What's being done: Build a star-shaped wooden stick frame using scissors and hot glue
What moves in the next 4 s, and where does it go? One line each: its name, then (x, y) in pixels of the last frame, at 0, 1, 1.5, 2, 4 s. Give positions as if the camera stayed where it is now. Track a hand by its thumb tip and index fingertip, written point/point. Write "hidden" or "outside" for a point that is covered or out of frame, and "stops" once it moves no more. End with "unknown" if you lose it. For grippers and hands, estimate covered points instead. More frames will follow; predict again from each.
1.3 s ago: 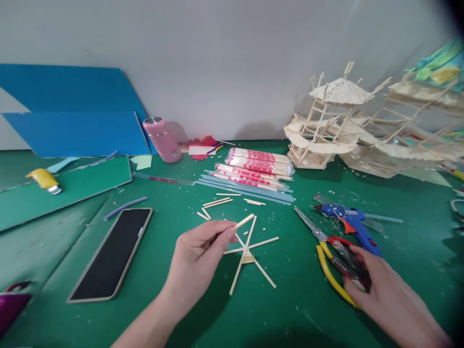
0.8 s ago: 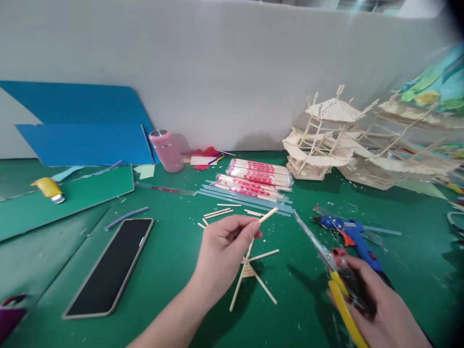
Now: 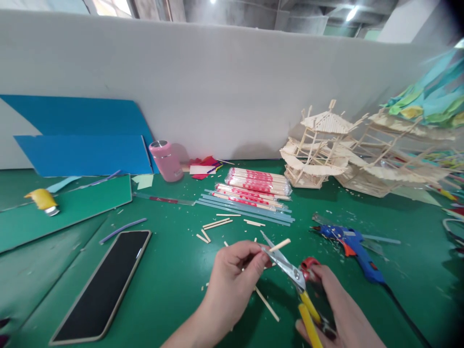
short wooden stick: (277, 246) (280, 247) (281, 257) (282, 261) (288, 270)
scissors with red and yellow handles: (301, 288) (301, 293) (303, 299) (303, 301) (305, 307)
left hand: (270, 254)/(275, 261) (266, 254)/(274, 266) (273, 262)/(277, 277) (276, 266)/(275, 281) (279, 272)/(284, 296)
right hand: (300, 315)/(305, 269) (294, 316)/(295, 294) (301, 328)/(295, 287) (302, 330)/(295, 285) (299, 309)/(297, 301)

